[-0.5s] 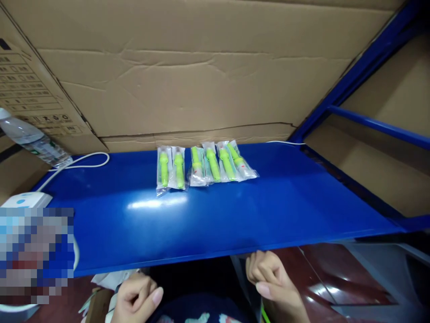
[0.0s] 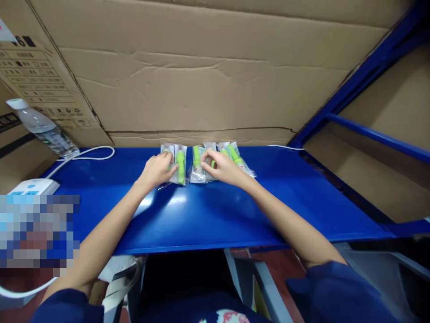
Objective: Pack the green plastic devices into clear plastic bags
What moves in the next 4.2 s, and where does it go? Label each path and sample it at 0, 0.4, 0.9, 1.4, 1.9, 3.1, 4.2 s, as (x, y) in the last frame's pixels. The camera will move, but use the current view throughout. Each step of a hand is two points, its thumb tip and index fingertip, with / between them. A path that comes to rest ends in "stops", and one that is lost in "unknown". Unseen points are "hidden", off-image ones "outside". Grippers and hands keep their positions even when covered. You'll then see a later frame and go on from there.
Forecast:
green plastic device with clear cap: (167, 159) (164, 164) (166, 166) (192, 182) (194, 188) (150, 165) (158, 178)
clear plastic bag: (166, 163) (164, 166) (167, 168) (192, 181) (198, 186) (269, 166) (275, 172)
left hand: (177, 166)/(172, 166) (172, 183)/(161, 177) (150, 157)/(151, 154) (162, 155)/(161, 158) (182, 190)/(185, 180) (146, 164)/(137, 175) (179, 181)/(176, 182)
right hand: (202, 164)/(203, 165) (167, 157)/(170, 157) (156, 159)/(164, 162) (185, 184)/(182, 173) (196, 193)/(190, 172) (263, 148)/(267, 142) (169, 158)/(177, 158)

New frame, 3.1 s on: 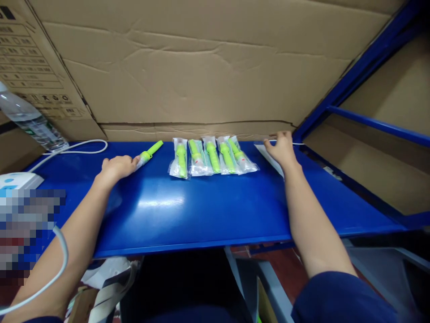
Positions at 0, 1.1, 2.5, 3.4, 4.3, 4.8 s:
green plastic device with clear cap: (146, 156) (137, 165) stops
green plastic device with clear cap: (181, 159) (175, 161) (169, 151) (164, 150) (152, 153) (152, 153)
green plastic device with clear cap: (196, 155) (196, 155) (196, 155) (197, 155) (192, 157) (200, 137)
clear plastic bag: (271, 159) (279, 164) (279, 164) (279, 164) (279, 164) hidden
clear plastic bag: (180, 159) (175, 160) hidden (289, 163) stops
clear plastic bag: (198, 158) (198, 158) (198, 158) (198, 158) (191, 160) (214, 132)
left hand: (141, 158)/(132, 169) (177, 173)/(174, 175) (141, 126)/(152, 136) (178, 147)/(175, 144) (200, 172)/(185, 174) (189, 152)/(186, 150)
right hand: (265, 141)/(268, 135) (167, 151)/(175, 151) unknown

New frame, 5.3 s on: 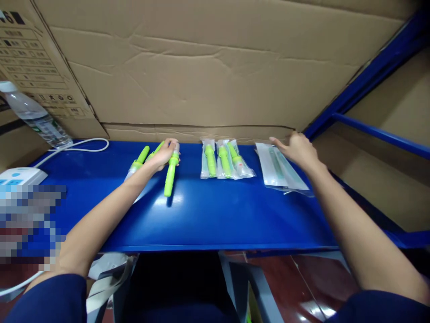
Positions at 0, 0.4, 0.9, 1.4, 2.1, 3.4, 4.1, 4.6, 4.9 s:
green plastic device with clear cap: (172, 169) (166, 168) (161, 166) (154, 162) stops
green plastic device with clear cap: (210, 159) (211, 160) (205, 166) (201, 163) (199, 175) (216, 166) (177, 145) (173, 155) (168, 155)
green plastic device with clear cap: (224, 159) (224, 159) (224, 159) (224, 159) (224, 159) (224, 159) (224, 159) (222, 162) (212, 165)
clear plastic bag: (241, 151) (264, 162) stops
clear plastic bag: (209, 159) (210, 160) (208, 170) (205, 169) (206, 181) (223, 169) (278, 167) (276, 163) (276, 163)
clear plastic bag: (224, 160) (224, 160) (224, 160) (224, 160) (224, 160) (224, 160) (224, 160) (222, 161) (212, 165)
left hand: (177, 141)/(179, 143) (178, 150)/(176, 146) (187, 149)/(184, 147) (178, 157)/(181, 152) (94, 191)/(75, 174) (197, 166)/(196, 161) (166, 147)/(157, 148) (166, 168)/(165, 157) (207, 172)/(202, 169)

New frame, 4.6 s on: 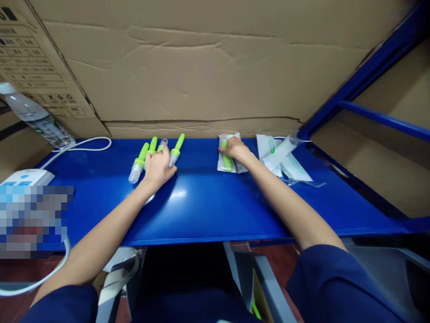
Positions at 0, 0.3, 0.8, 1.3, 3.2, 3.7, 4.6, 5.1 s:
green plastic device with clear cap: (226, 155) (216, 159) (217, 161) (211, 163) (195, 167) (193, 161) (189, 159) (189, 159)
green plastic device with clear cap: (238, 150) (238, 150) (238, 150) (238, 150) (238, 150) (238, 150) (216, 162) (219, 157)
clear plastic bag: (226, 155) (216, 160) (216, 162) (212, 166) (271, 154) stops
clear plastic bag: (241, 161) (241, 161) (241, 161) (241, 161) (241, 161) (241, 161) (217, 165) (219, 158)
left hand: (170, 164)/(168, 153) (211, 166)/(206, 164) (212, 177)/(205, 177) (208, 174)/(202, 166) (188, 186)/(180, 187) (189, 179)/(182, 176) (209, 179)/(209, 180) (221, 179)/(221, 174)
right hand: (219, 149)/(226, 148) (207, 154)/(221, 147) (213, 153)/(228, 143) unknown

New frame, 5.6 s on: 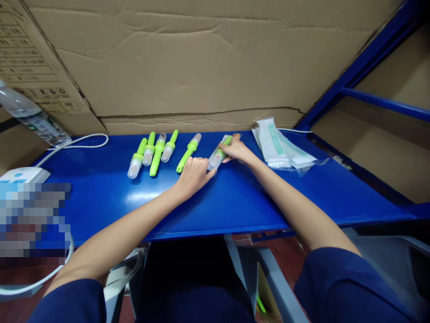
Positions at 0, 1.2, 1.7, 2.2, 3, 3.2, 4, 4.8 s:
green plastic device with clear cap: (220, 153) (199, 160) (197, 169) (198, 171) (192, 146) (193, 144) (188, 127) (173, 118)
clear plastic bag: (221, 153) (278, 124) (272, 145) (280, 139) (291, 142) stops
left hand: (215, 168)/(207, 168) (170, 113)/(180, 124) (170, 118)/(186, 135) (177, 122)/(188, 133) (182, 149)/(175, 143) (174, 135)/(164, 154) (166, 124)/(170, 148) (169, 136)/(167, 151)
right hand: (216, 146)/(230, 137) (277, 114)/(288, 95) (259, 132)/(275, 128) (266, 144)/(286, 128) (210, 136)/(216, 150) (204, 145)/(204, 141) (219, 112)/(211, 106) (186, 111)/(185, 122)

